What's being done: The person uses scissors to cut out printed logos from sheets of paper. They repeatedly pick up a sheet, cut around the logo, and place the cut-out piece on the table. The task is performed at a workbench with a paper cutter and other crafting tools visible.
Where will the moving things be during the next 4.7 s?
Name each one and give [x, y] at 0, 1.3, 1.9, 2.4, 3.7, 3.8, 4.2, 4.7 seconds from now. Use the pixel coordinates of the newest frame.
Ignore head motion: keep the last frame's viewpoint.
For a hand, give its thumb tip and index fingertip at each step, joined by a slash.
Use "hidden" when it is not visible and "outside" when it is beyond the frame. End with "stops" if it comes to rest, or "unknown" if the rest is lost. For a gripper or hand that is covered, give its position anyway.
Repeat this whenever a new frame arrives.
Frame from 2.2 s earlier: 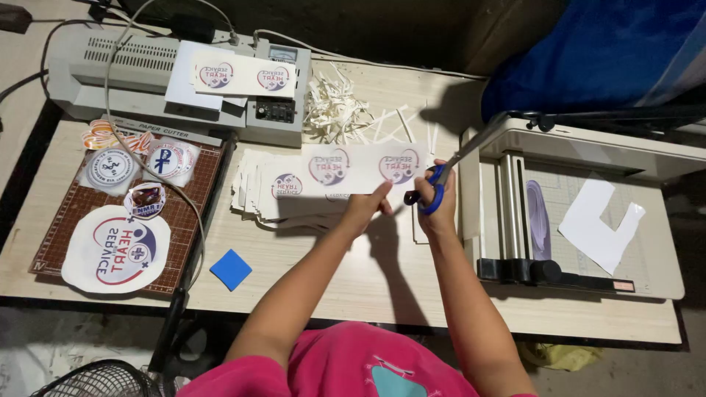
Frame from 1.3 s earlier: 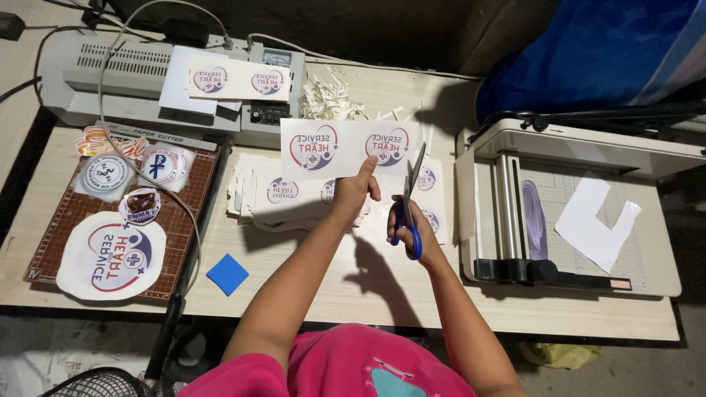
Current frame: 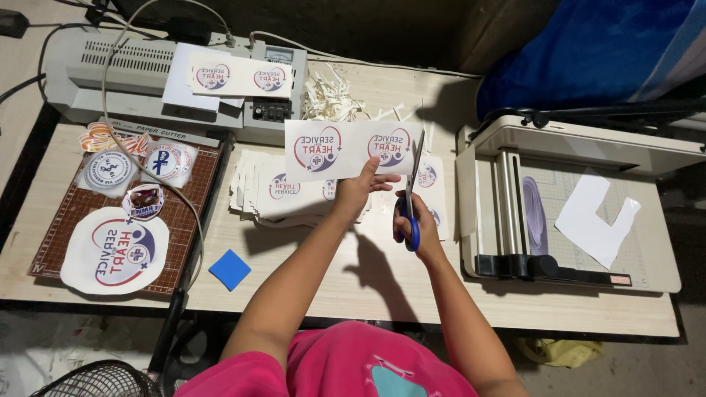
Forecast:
blue-handled scissors: [409, 198] [407, 199] [401, 193] [476, 190] [437, 205] [434, 206] [434, 208] [435, 212]
paper sheet with two logos: [351, 150] [350, 152] [348, 159] [357, 171] [431, 189] [430, 187] [434, 196] [434, 196]
left hand: [374, 157]/[386, 163] [372, 157]/[384, 161] [366, 167]/[376, 172] [372, 187]/[372, 189] [405, 182]/[407, 177] [407, 173]/[413, 162] [421, 161]/[417, 150] [438, 163]/[439, 149]
right hand: [395, 219]/[397, 196] [388, 217]/[395, 196] [386, 204]/[391, 188] [447, 202]/[479, 183] [424, 215]/[449, 198] [419, 218]/[445, 201] [420, 219]/[445, 203] [422, 223]/[445, 207]

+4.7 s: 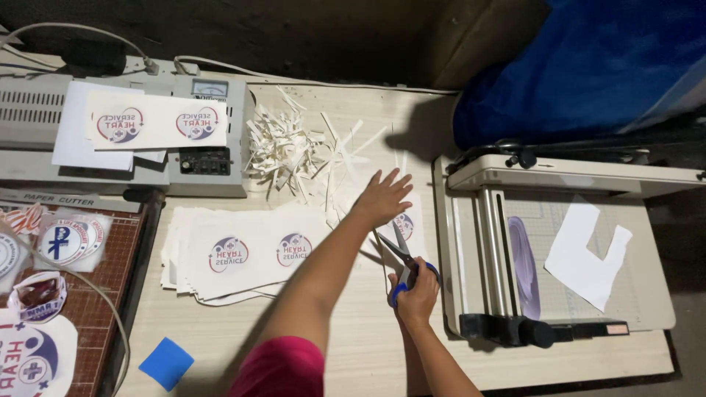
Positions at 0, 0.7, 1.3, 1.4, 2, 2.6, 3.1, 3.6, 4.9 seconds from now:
blue-handled scissors: [407, 261] [372, 226] [340, 172] [329, 201] [306, 236] [306, 233] [316, 232] [359, 228] [368, 264]
paper sheet with two logos: [260, 251] [260, 251] [260, 251] [260, 251] [260, 251] [270, 243] [273, 247] [291, 232] [293, 195]
left hand: [409, 203]/[410, 183] [348, 198]/[351, 170] [240, 246]/[203, 231] [239, 260]/[196, 250] [245, 262]/[199, 246] [242, 262]/[199, 244] [248, 271]/[210, 251] [240, 246]/[238, 237] [302, 212]/[313, 210]
right hand: [393, 274]/[419, 256] [358, 237]/[374, 218] [328, 189]/[343, 170] [320, 219]/[335, 195] [303, 263]/[313, 231] [313, 257]/[312, 227] [304, 251]/[322, 227] [335, 238]/[362, 220] [365, 303]/[353, 251]

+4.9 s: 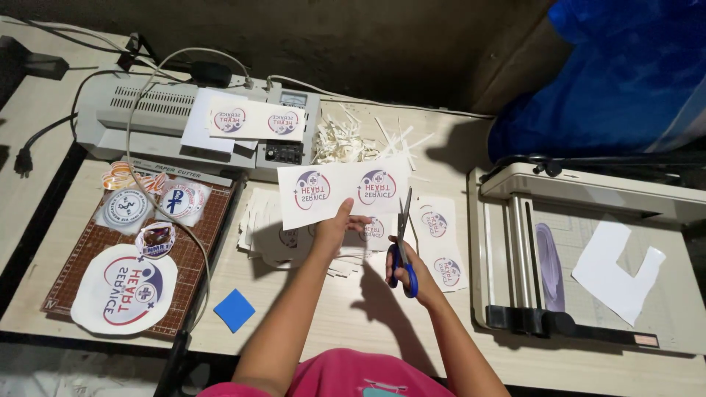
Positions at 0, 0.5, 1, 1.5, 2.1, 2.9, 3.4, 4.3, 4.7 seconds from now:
blue-handled scissors: [400, 245] [401, 243] [412, 230] [415, 220] [423, 188] [398, 246] [406, 236] [425, 221] [424, 231]
paper sheet with two logos: [343, 190] [350, 193] [362, 189] [362, 173] [388, 168] [373, 147] [388, 159] [406, 186] [406, 190]
left hand: [350, 200]/[358, 203] [353, 202]/[364, 214] [364, 200]/[375, 214] [363, 186]/[366, 193] [369, 176]/[362, 184] [355, 159]/[351, 174] [368, 171]/[367, 185] [384, 194]/[391, 198] [386, 196]/[393, 204]
right hand: [396, 272]/[389, 237] [388, 260]/[391, 243] [399, 240]/[399, 227] [407, 223]/[404, 217] [403, 201]/[418, 181] [386, 268]/[386, 247] [392, 253]/[392, 238] [401, 235]/[403, 217] [407, 228]/[408, 212]

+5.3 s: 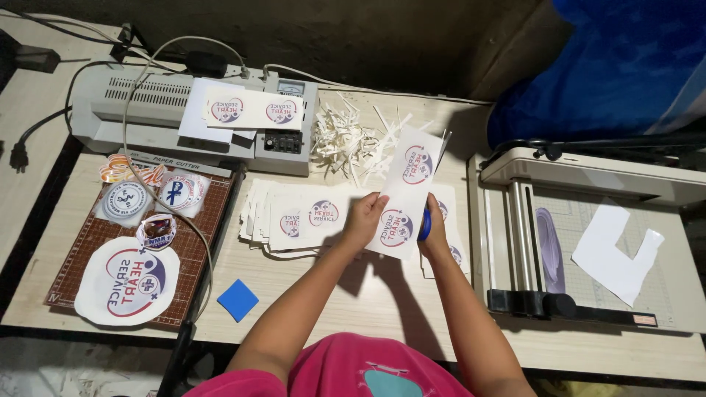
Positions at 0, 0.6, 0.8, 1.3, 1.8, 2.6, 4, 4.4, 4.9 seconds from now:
blue-handled scissors: [427, 204] [446, 189] [465, 188] [432, 197] [410, 234] [411, 215] [401, 239] [397, 233] [403, 222]
paper sheet with two logos: [406, 194] [378, 223] [389, 175] [357, 164] [350, 160] [356, 170] [358, 131] [371, 133] [384, 143]
left hand: [387, 198]/[389, 208] [356, 206]/[364, 210] [323, 207]/[374, 214] [372, 170]/[375, 174] [362, 171]/[368, 181] [372, 183]/[374, 204] [345, 155]/[348, 157] [356, 158]/[355, 159] [366, 167]/[370, 168]
right hand: [412, 205]/[413, 191] [425, 203]/[431, 184] [436, 192]/[451, 177] [416, 213]/[422, 190] [405, 264]/[399, 222] [402, 234]/[398, 211] [403, 270]/[390, 232] [396, 261]/[382, 234] [392, 240]/[390, 225]

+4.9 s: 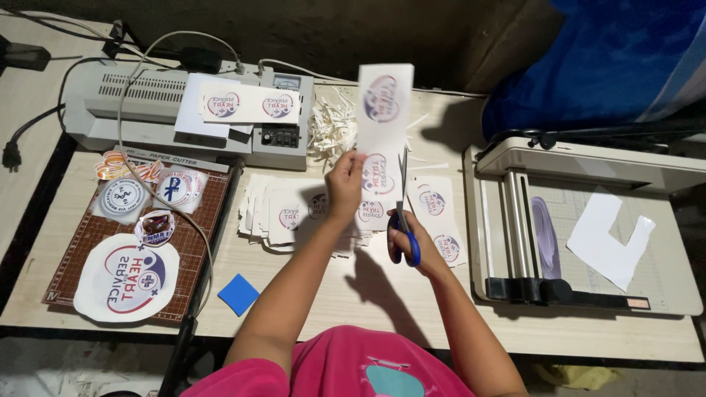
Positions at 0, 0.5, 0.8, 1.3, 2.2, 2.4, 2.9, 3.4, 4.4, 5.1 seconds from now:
blue-handled scissors: [402, 213] [410, 208] [414, 212] [422, 204] [420, 201] [452, 198] [449, 213] [408, 200] [446, 191] [409, 219]
paper sheet with two logos: [382, 135] [390, 147] [393, 151] [407, 163] [371, 181] [420, 201] [440, 211] [452, 207] stops
paper sheet with two logos: [347, 210] [347, 210] [347, 210] [347, 210] [347, 210] [347, 210] [347, 210] [353, 204] [347, 184] [348, 161]
left hand: [364, 159]/[367, 160] [372, 167]/[375, 166] [376, 172]/[381, 171] [384, 182]/[388, 180] [353, 199]/[359, 201] [402, 222]/[403, 220] [430, 240]/[422, 225] [337, 212]/[334, 203] [361, 188]/[373, 202] [361, 172]/[371, 185]
right hand: [391, 231]/[388, 216] [394, 221]/[393, 204] [398, 220]/[396, 209] [407, 205]/[406, 190] [404, 209]/[408, 196] [434, 208]/[446, 193] [448, 233]/[461, 211] [390, 209]/[407, 198] [424, 209]/[429, 199] [396, 244]/[396, 221]

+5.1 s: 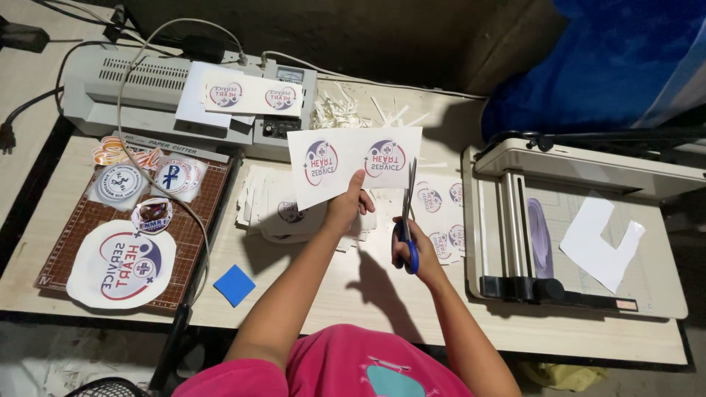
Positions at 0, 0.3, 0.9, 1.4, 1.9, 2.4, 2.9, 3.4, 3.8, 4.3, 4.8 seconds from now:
blue-handled scissors: [407, 221] [407, 209] [407, 197] [409, 167] [395, 212] [385, 219] [393, 208] [406, 200] [409, 212] [413, 204] [411, 194]
paper sheet with two logos: [353, 161] [360, 166] [359, 168] [361, 189] [345, 122] [360, 118] [375, 134] [386, 147] [393, 157] [395, 178] [374, 201]
left hand: [360, 171]/[370, 185] [362, 174]/[369, 195] [364, 181]/[366, 208] [351, 209]/[346, 213] [330, 136]/[324, 148] [338, 132]/[334, 143] [351, 146]/[346, 161] [363, 158]/[363, 166] [370, 168]/[369, 178] [374, 185]/[371, 194] [356, 198]/[359, 201]
right hand: [393, 245]/[393, 221] [402, 234]/[393, 211] [399, 209]/[393, 205] [396, 183]/[392, 166] [388, 230]/[388, 208] [376, 241]/[371, 221] [379, 225]/[377, 210] [386, 216]/[386, 197] [391, 209]/[389, 194] [398, 201]/[398, 184] [417, 189]/[397, 197]

